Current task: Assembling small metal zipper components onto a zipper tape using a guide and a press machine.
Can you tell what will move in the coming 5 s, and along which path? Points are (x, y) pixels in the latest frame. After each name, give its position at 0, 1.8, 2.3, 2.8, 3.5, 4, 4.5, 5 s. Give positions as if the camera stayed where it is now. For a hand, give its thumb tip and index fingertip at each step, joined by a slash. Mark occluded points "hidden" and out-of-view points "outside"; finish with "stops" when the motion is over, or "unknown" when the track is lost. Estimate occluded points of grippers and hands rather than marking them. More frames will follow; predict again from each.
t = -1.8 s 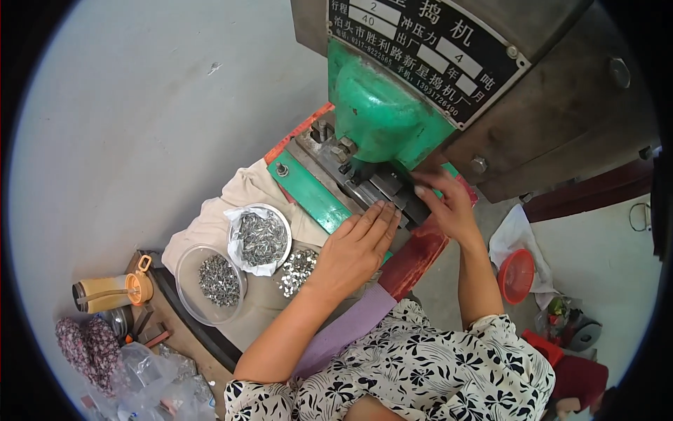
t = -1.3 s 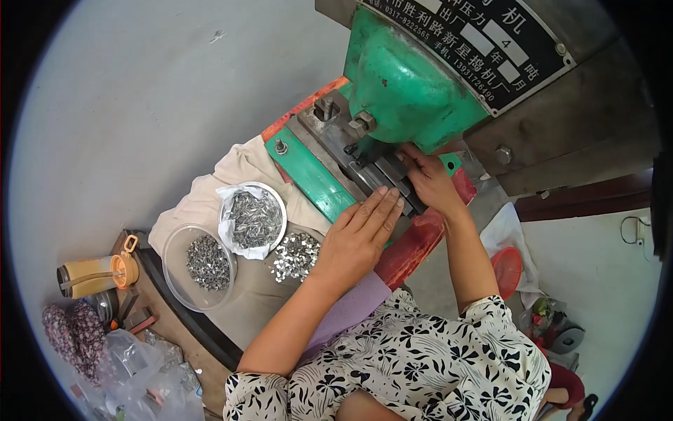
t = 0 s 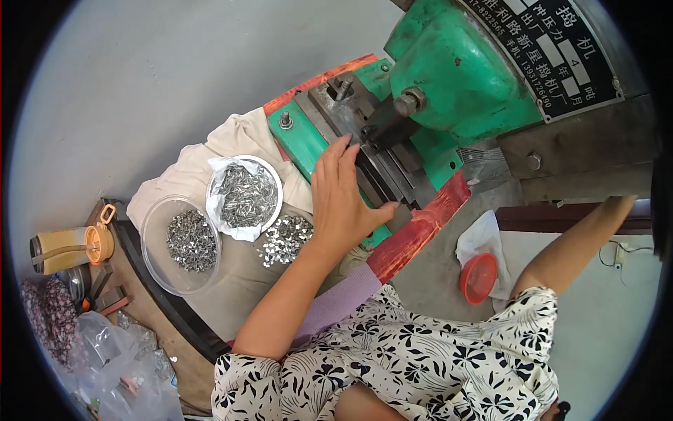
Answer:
slotted dark metal guide bar: (374, 178) (384, 181) (408, 176) (411, 179) (307, 222) (175, 220) (316, 310) (317, 310)
plain flat dark metal bar: (380, 175) (391, 178) (411, 175) (414, 177) (295, 231) (263, 264) (357, 269) (329, 292)
left hand: (394, 203)/(369, 141) (398, 205)/(369, 142) (405, 218)/(386, 163) (404, 232)/(396, 193) (286, 239)/(286, 215) (181, 253)/(172, 230) (309, 315)/(298, 311) (277, 267)/(274, 254)

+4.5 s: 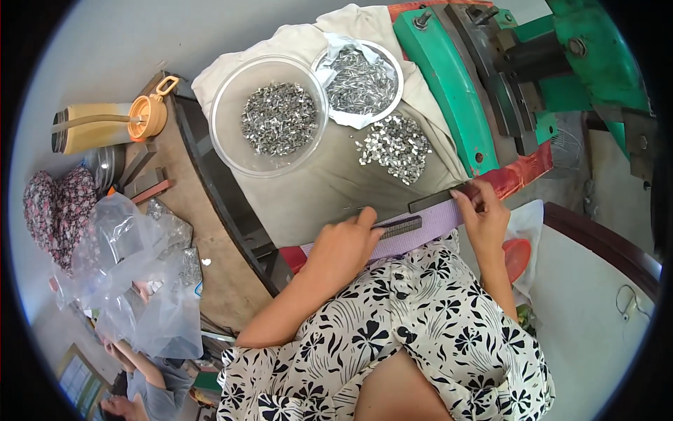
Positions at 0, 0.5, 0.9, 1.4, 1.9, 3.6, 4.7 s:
plain flat dark metal bar: (440, 197) (418, 204) (418, 204) (418, 204) hidden hidden hidden
left hand: (376, 233)/(365, 226) (360, 170)/(361, 154) (357, 188)/(356, 180) (350, 187)/(350, 177) (343, 186)/(345, 175) (359, 248)/(357, 234) (371, 241)/(372, 231)
right hand: (456, 194)/(465, 188) (407, 173)/(399, 146) (395, 177)/(385, 151) (433, 188)/(425, 174) (370, 184)/(367, 177) (383, 242)/(380, 234) (389, 186)/(384, 173)

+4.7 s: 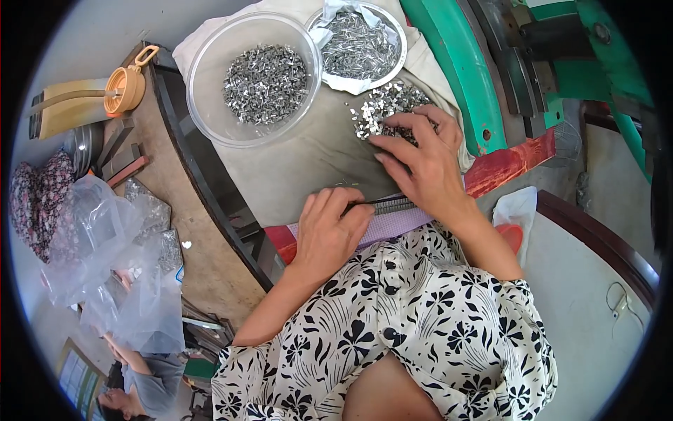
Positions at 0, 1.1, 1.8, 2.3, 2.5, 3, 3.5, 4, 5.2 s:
left hand: (364, 220)/(366, 209) (371, 224)/(367, 206) (360, 142)/(358, 137) (348, 160)/(347, 151) (354, 149)/(351, 140) (359, 145)/(356, 138) (342, 174)/(345, 162) (350, 165)/(350, 156) (346, 159)/(341, 153)
right hand: (386, 160)/(381, 146) (378, 163)/(376, 154) (396, 179)/(397, 172) (391, 197)/(392, 188) (383, 163)/(384, 155) (393, 213)/(393, 205) (389, 219)/(390, 211) (406, 169)/(401, 161) (407, 208)/(409, 200)

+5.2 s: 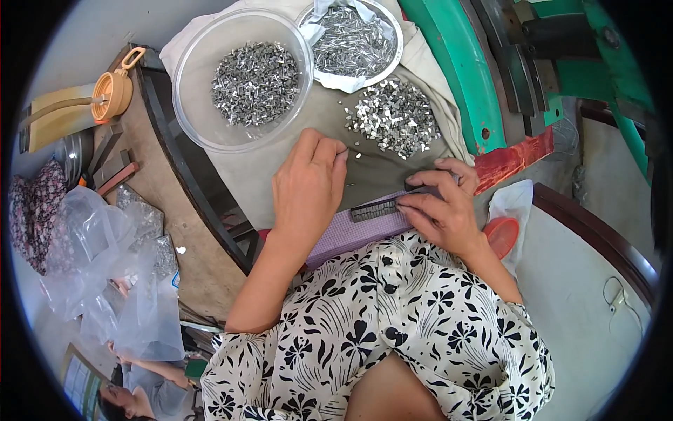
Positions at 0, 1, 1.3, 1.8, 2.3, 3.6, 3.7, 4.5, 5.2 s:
left hand: (341, 158)/(336, 152) (371, 220)/(370, 210) (379, 218)/(379, 210) (349, 182)/(348, 175) (350, 179)/(346, 170) (373, 221)/(371, 206) (376, 218)/(374, 205) (373, 225)/(372, 208) (377, 225)/(373, 209)
right hand: (404, 208)/(406, 200) (368, 155)/(368, 147) (373, 155)/(367, 153) (390, 201)/(391, 193) (385, 156)/(382, 147) (406, 200)/(409, 195) (410, 206)/(412, 201) (381, 156)/(381, 150) (409, 194)/(411, 185)

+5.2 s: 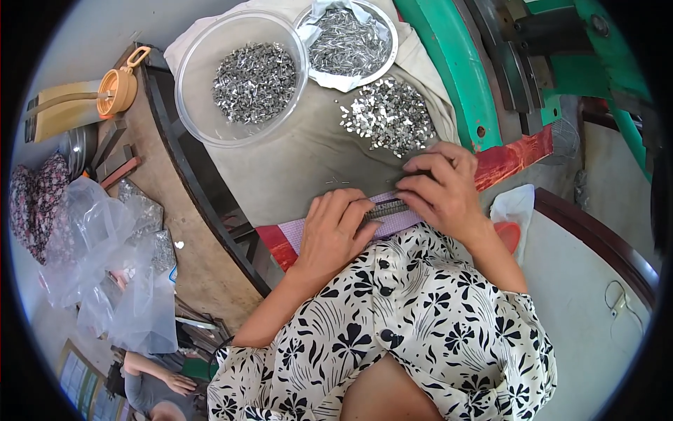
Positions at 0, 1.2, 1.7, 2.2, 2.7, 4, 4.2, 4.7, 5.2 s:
left hand: (373, 224)/(369, 207) (325, 191)/(323, 184) (331, 185)/(328, 179) (337, 189)/(334, 184) (357, 91)/(353, 88) (371, 220)/(369, 210) (366, 225)/(362, 208) (353, 225)/(354, 212) (363, 222)/(369, 211)
right hand: (405, 193)/(407, 184) (396, 217)/(395, 210) (382, 219)/(384, 213) (386, 155)/(383, 150) (378, 155)/(381, 145) (389, 198)/(388, 194) (397, 206)/(399, 201) (392, 231)/(389, 224) (393, 188)/(388, 181)

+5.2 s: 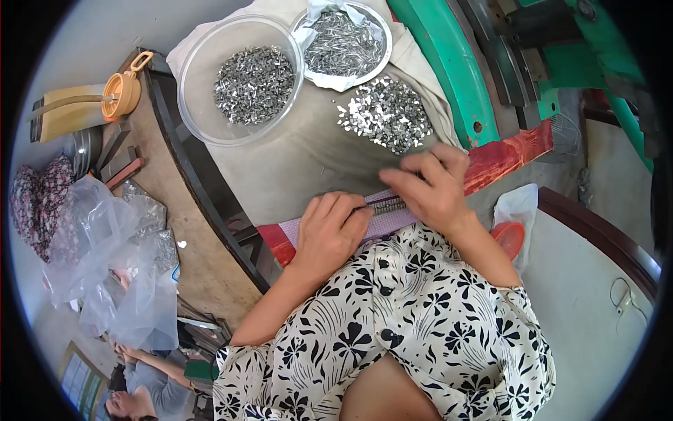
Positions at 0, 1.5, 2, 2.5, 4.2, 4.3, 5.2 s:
left hand: (363, 220)/(368, 210) (346, 91)/(354, 78) (363, 222)/(357, 204) (359, 195)/(357, 183) (348, 171)/(341, 168) (347, 171)/(341, 168) (377, 216)/(375, 209)
right hand: (392, 186)/(386, 178) (381, 175)/(381, 167) (393, 186)/(395, 179) (402, 177)/(399, 166) (409, 175)/(405, 165) (407, 169)/(403, 159) (379, 162)/(382, 153)

